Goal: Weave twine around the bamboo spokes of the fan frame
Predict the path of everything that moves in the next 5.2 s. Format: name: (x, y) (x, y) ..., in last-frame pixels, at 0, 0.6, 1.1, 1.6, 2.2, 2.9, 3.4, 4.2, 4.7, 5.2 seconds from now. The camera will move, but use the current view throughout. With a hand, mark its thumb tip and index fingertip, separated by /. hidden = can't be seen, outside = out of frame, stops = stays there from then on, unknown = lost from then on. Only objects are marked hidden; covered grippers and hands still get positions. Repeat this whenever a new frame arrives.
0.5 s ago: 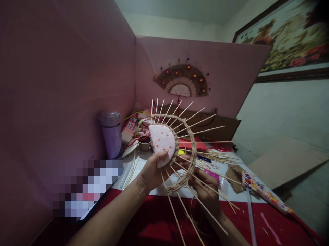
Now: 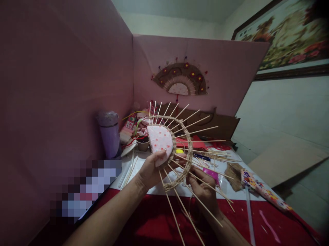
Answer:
bamboo-spoked fan frame with pink center: (171, 148) (172, 148) (171, 144) (170, 145) (171, 146) (176, 150) (180, 153) stops
jute twine strand: (191, 193) (189, 196) (191, 193) (194, 184) (202, 170) (222, 153) (228, 149) (210, 167) (209, 170) (212, 176)
left hand: (166, 152)/(182, 153) (166, 152)/(180, 153) (166, 151)/(176, 149) (165, 151)/(174, 149) (164, 153)/(172, 154) (167, 157)/(177, 159) (169, 161)/(179, 167) (170, 162)/(179, 174) (168, 160)/(179, 169) (167, 160)/(177, 169)
right hand: (187, 172)/(180, 167) (187, 172)/(181, 172) (188, 170)/(184, 166) (201, 172)/(195, 168) (210, 159)/(204, 156) (240, 142)/(238, 143) (242, 140)/(241, 142) (204, 140)/(204, 145) (212, 140)/(210, 143) (207, 149)/(206, 154)

